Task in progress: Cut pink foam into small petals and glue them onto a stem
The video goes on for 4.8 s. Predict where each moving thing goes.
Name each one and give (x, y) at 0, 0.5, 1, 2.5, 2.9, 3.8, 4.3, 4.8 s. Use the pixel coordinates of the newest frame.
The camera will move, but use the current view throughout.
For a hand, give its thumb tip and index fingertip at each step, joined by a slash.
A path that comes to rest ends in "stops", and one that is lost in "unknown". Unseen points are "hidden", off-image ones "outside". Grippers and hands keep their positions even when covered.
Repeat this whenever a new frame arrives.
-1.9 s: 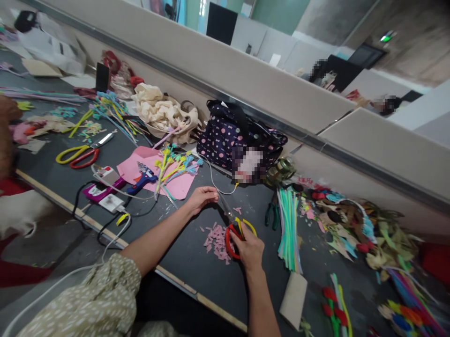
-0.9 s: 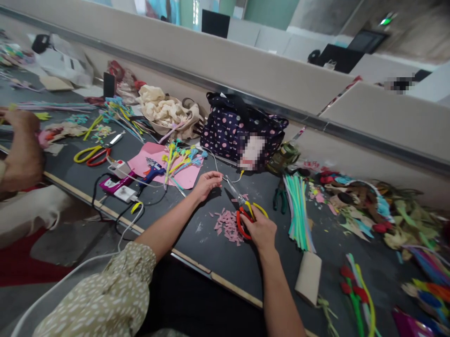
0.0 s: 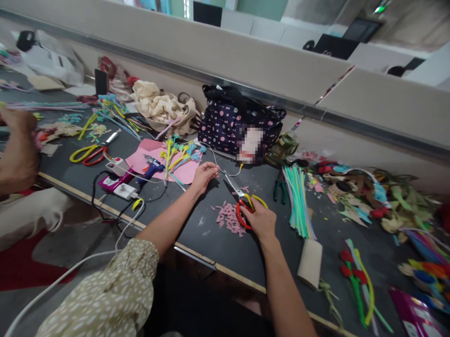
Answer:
left hand: (218, 169)/(215, 167) (225, 174)/(223, 171) (221, 170)/(220, 169) (219, 169)/(217, 167) (224, 173)/(223, 172) (224, 173)/(222, 175) stops

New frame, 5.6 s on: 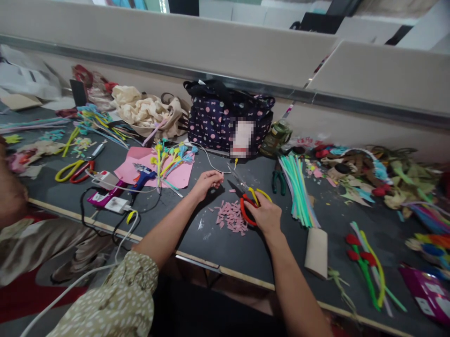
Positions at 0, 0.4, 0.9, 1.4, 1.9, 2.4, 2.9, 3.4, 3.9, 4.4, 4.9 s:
small pink foam piece: (223, 175) (232, 191) (232, 191) hidden hidden hidden hidden hidden hidden hidden hidden
left hand: (225, 178)/(222, 180) (231, 190)/(231, 190) (231, 189)/(231, 190) (233, 188)/(232, 191) (222, 174)/(222, 171) (218, 171)/(217, 169) stops
right hand: (246, 201)/(253, 192) (250, 198)/(258, 190) (250, 198)/(257, 190) (249, 198)/(257, 190) (248, 198)/(256, 190) (243, 203)/(249, 192) (240, 204)/(245, 193) stops

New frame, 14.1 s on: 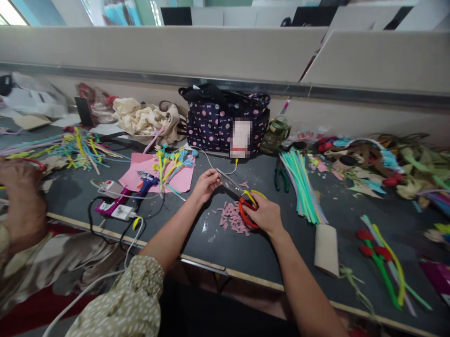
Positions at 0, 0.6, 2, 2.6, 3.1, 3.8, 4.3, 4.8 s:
scissors with red and yellow handles: (244, 197) (244, 195) (242, 197) (242, 198) (245, 195) (256, 193) (258, 191) (254, 195)
small pink foam piece: (217, 172) (219, 172) (216, 173) (216, 173) (219, 173) (234, 193) hidden hidden
left hand: (220, 175)/(217, 173) (219, 173)/(216, 172) (219, 174)/(215, 173) (220, 174)/(215, 173) (220, 174)/(217, 172) (235, 194)/(233, 193) (224, 185)/(228, 181) (225, 186)/(228, 189)
right hand: (244, 204)/(248, 193) (246, 202)/(251, 192) (244, 205)/(247, 193) (243, 205)/(246, 195) (244, 203)/(250, 193) (254, 195)/(262, 189) (256, 195)/(263, 184) (253, 198)/(258, 186)

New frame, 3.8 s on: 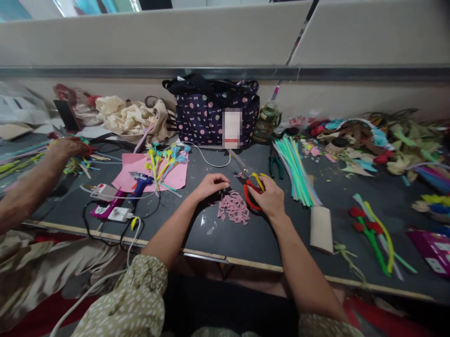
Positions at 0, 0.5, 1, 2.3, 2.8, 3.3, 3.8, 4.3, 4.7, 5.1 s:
scissors with red and yellow handles: (250, 183) (252, 180) (248, 184) (261, 178) (265, 182) (254, 189) (243, 195) stops
left hand: (229, 186)/(228, 185) (219, 177)/(222, 173) (220, 179)/(223, 182) (219, 171)/(218, 172) (216, 170)/(215, 169) (215, 169)/(213, 167) (218, 170)/(216, 169) stops
right hand: (249, 185)/(256, 178) (250, 185)/(256, 173) (248, 188)/(252, 176) (253, 182)/(258, 177) (254, 182)/(256, 173) (249, 188)/(251, 178) (241, 195)/(242, 188) stops

